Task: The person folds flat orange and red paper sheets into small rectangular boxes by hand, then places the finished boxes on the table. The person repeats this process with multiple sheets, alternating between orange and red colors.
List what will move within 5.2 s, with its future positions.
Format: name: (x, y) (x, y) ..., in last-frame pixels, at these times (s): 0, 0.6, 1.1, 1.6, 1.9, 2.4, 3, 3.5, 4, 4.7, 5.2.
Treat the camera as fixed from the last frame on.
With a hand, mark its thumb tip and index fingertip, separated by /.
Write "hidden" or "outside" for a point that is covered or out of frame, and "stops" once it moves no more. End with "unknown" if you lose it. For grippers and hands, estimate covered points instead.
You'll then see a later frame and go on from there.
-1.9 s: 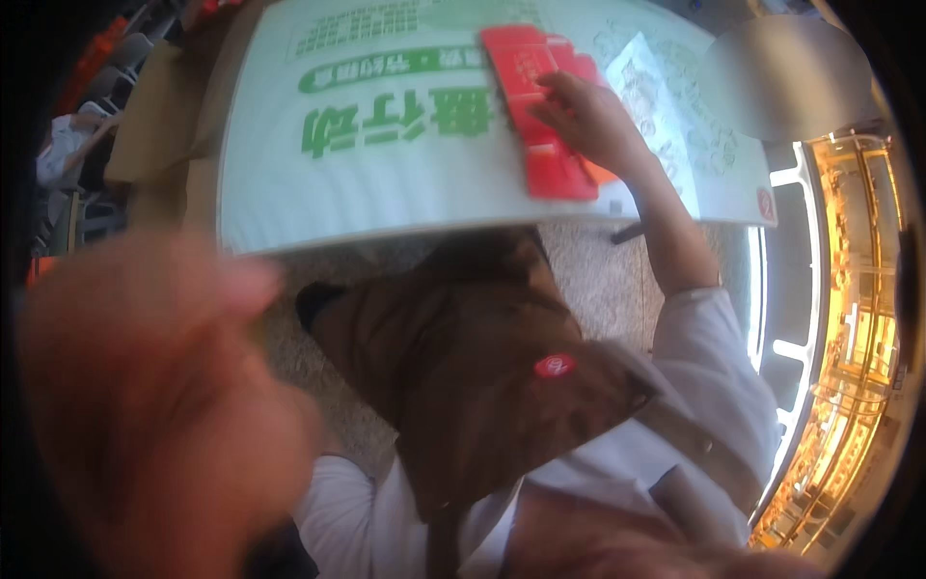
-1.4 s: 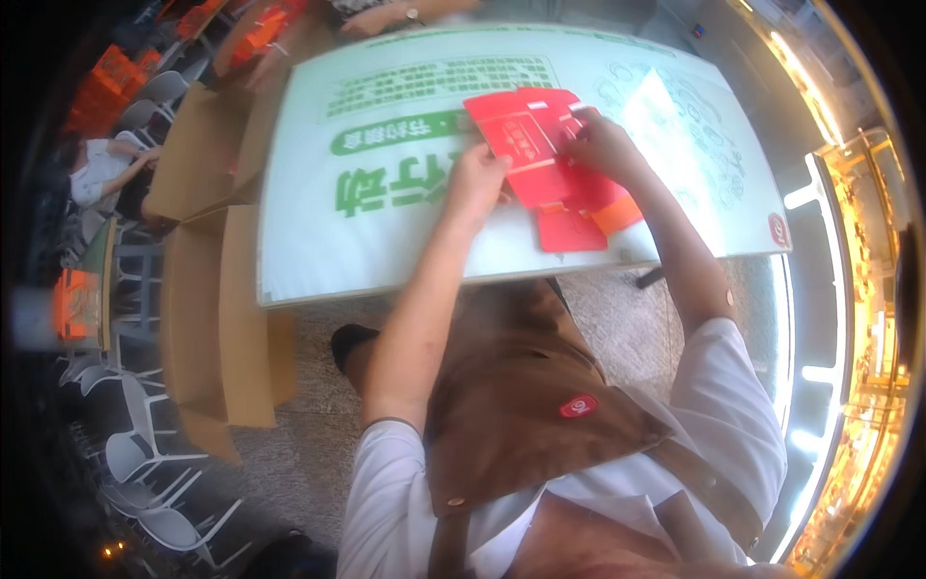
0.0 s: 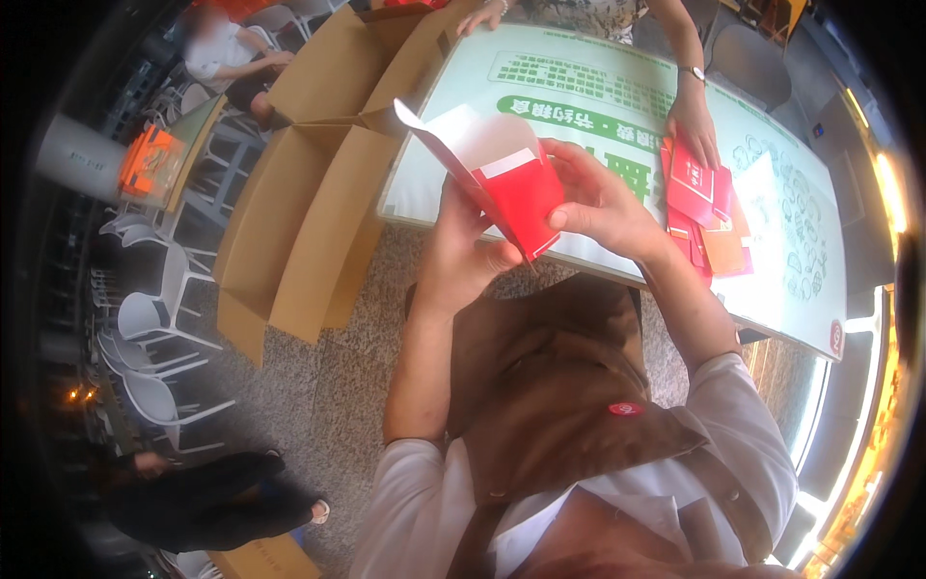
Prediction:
red paper box: (503, 188) (545, 167) (506, 134) (474, 96) (484, 94) (507, 124) (534, 137) (537, 148) (537, 202) (514, 228) (507, 211)
left hand: (521, 249)/(487, 148) (493, 200)/(501, 177) (451, 142)/(450, 125) (464, 129)/(405, 92) (470, 142)/(388, 97) (471, 165)/(430, 129) (470, 174)/(462, 181) (461, 172)/(450, 196) (443, 168)/(438, 151) (445, 180)/(462, 168) (448, 166)/(454, 163)
right hand: (552, 215)/(535, 148) (564, 182)/(541, 175) (534, 131)/(522, 130) (502, 94)/(491, 48) (518, 104)/(504, 47) (514, 126)/(510, 96) (514, 145)/(533, 136) (532, 120)/(517, 93) (516, 139)/(517, 134) (512, 144)/(504, 167) (502, 159)/(499, 171)

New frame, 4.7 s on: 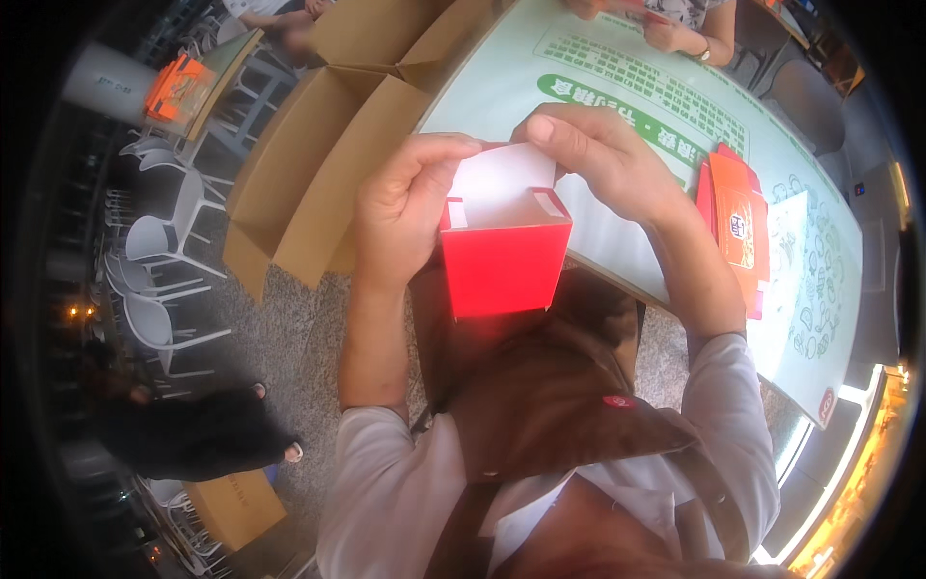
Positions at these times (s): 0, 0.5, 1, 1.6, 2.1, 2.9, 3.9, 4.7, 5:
red paper box: (505, 243) (500, 223) (504, 203) (490, 202) (487, 204) (474, 198) (467, 171) (456, 182) (467, 175)
left hand: (455, 159)/(475, 150) (462, 144)/(470, 141) (470, 212)/(466, 163) (472, 209)/(450, 156) (470, 214)/(449, 157) (443, 190)/(411, 130) (450, 211)/(402, 144) (419, 187)/(387, 139) (438, 197)/(393, 139)
right hand: (535, 133)/(524, 155) (522, 146)/(518, 158) (526, 119)/(525, 130) (528, 167)/(512, 153) (528, 158)/(516, 150) (504, 176)/(489, 131) (543, 130)/(535, 93) (521, 154)/(502, 115) (506, 151)/(506, 92)

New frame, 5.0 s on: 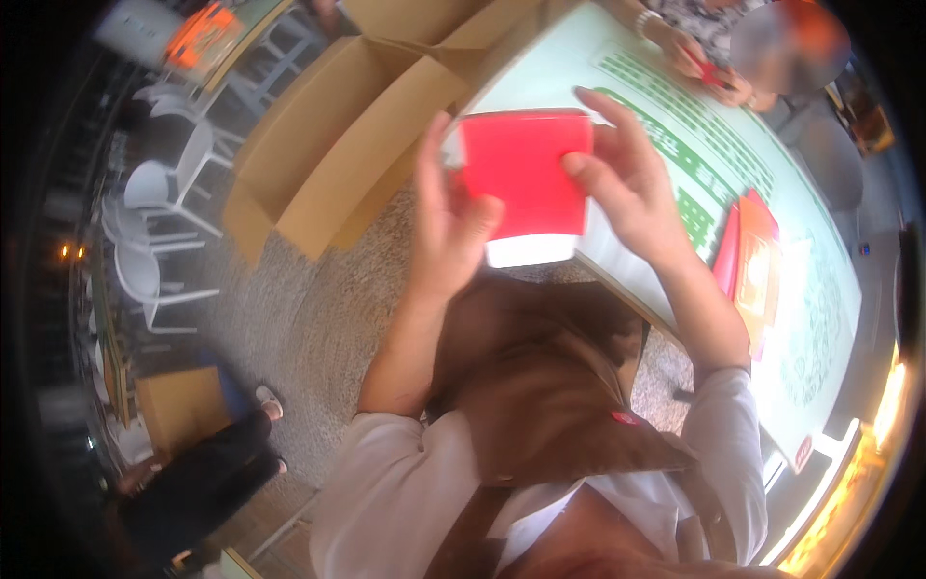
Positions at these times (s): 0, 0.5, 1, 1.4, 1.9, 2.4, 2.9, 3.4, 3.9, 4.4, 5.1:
red paper box: (527, 177) (310, 90) hidden hidden hidden hidden hidden hidden hidden hidden hidden
orange paper box: (757, 268) (757, 268) (761, 289) (746, 288) (776, 273) (762, 235) (757, 215) (769, 230) (746, 216) (681, 205) (580, 298)
flat orange paper sheet: hidden hidden hidden hidden hidden hidden hidden hidden (764, 209) (735, 199) (735, 199)
left hand: (499, 195)/(449, 121) (312, 121)/(331, 117) (441, 181)/(429, 157) (612, 254)/(617, 228) (661, 280)/(666, 259) (697, 255)/(699, 217) (694, 237)/(700, 187) (706, 223)/(707, 210) (672, 203)/(668, 159) (623, 214)/(612, 156) (541, 226)/(565, 224)
right hand: (572, 160)/(579, 99) (542, 173)/(539, 149) (749, 286)/(784, 274) (749, 302)/(773, 293) (798, 291)/(789, 289) (770, 276)/(769, 261) (746, 252)/(770, 237) (757, 263)/(787, 254) (746, 265)/(731, 252) (731, 256)/(681, 191) (558, 387)/(558, 288)

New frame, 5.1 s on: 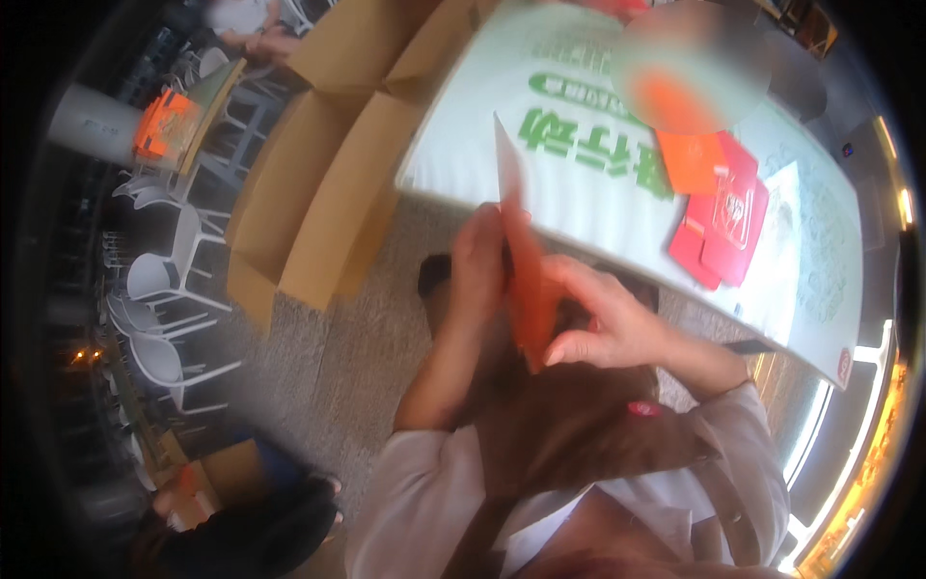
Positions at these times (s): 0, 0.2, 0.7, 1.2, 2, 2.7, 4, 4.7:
orange paper box: (527, 268) (466, 280) (512, 299) (520, 290) (417, 262) (358, 239) (383, 179) (422, 169)
left hand: (495, 219)/(521, 211) (478, 239)/(513, 246) (519, 244)/(535, 260) (500, 353)/(507, 236) (449, 300)/(410, 256) (351, 259)/(342, 239) (382, 212)/(340, 176) (407, 228)/(378, 171)
right hand: (551, 364)/(527, 271) (551, 307)/(531, 248) (546, 294)/(530, 265) (548, 283)/(542, 260) (444, 261)/(413, 236) (419, 229)/(400, 223) (436, 144)/(409, 110) (459, 148)/(413, 78)

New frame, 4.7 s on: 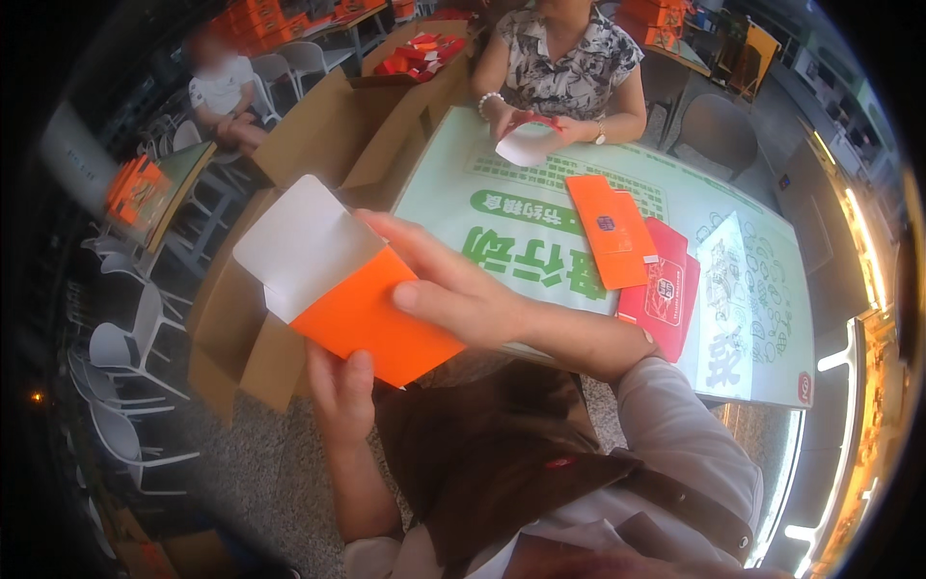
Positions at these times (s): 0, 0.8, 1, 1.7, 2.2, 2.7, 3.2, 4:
orange paper box: (369, 304) (369, 327) (397, 340) (420, 351) (416, 372) (402, 382) (414, 394) (414, 390)
left hand: (359, 354)/(332, 298) (339, 355)/(272, 308) (373, 349)/(317, 292) (379, 342)/(375, 334) (358, 387)/(370, 365) (336, 372)/(347, 371) (343, 357)/(311, 317) (354, 335)/(356, 318)
right hand: (399, 294)/(360, 222) (395, 305)/(376, 267) (417, 305)/(406, 278) (419, 306)/(424, 292) (409, 324)/(434, 316) (387, 325)/(397, 332) (399, 285)/(390, 274) (396, 305)/(398, 309)

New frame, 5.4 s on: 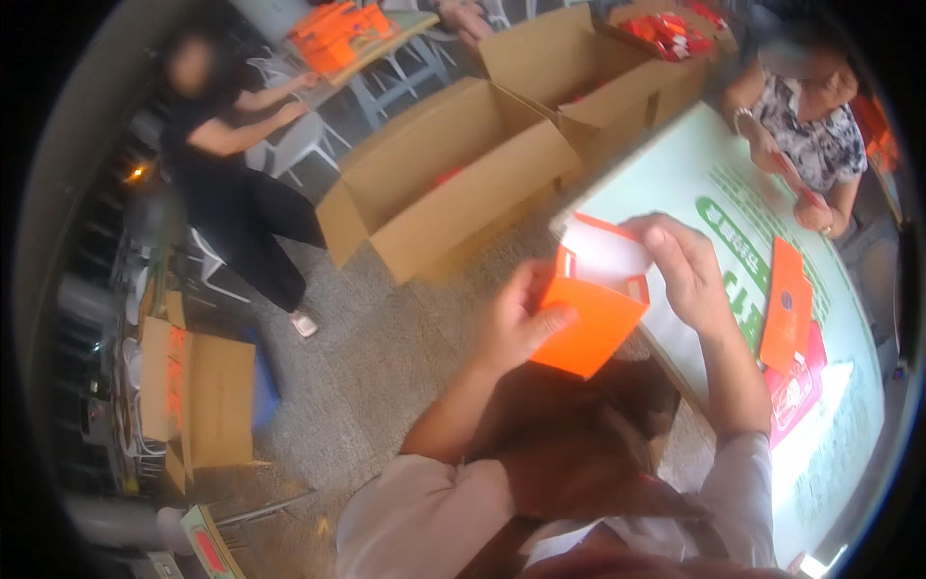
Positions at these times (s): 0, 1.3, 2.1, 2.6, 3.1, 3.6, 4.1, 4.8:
orange paper box: (593, 301) (566, 294) (569, 283) (550, 264) (550, 252) (556, 246) (556, 248) (543, 259)
left hand: (567, 309)/(557, 266) (545, 311)/(537, 245) (546, 281)/(540, 232) (506, 261)/(522, 217) (527, 308)/(492, 229) (536, 304)/(493, 224) (540, 313)/(488, 225) (516, 310)/(490, 238)
right hand: (639, 231)/(623, 230) (615, 273)/(582, 247) (593, 282)/(580, 223) (596, 261)/(592, 209) (628, 248)/(622, 243) (629, 241)/(624, 246) (630, 243)/(629, 254) (614, 256)/(619, 240)

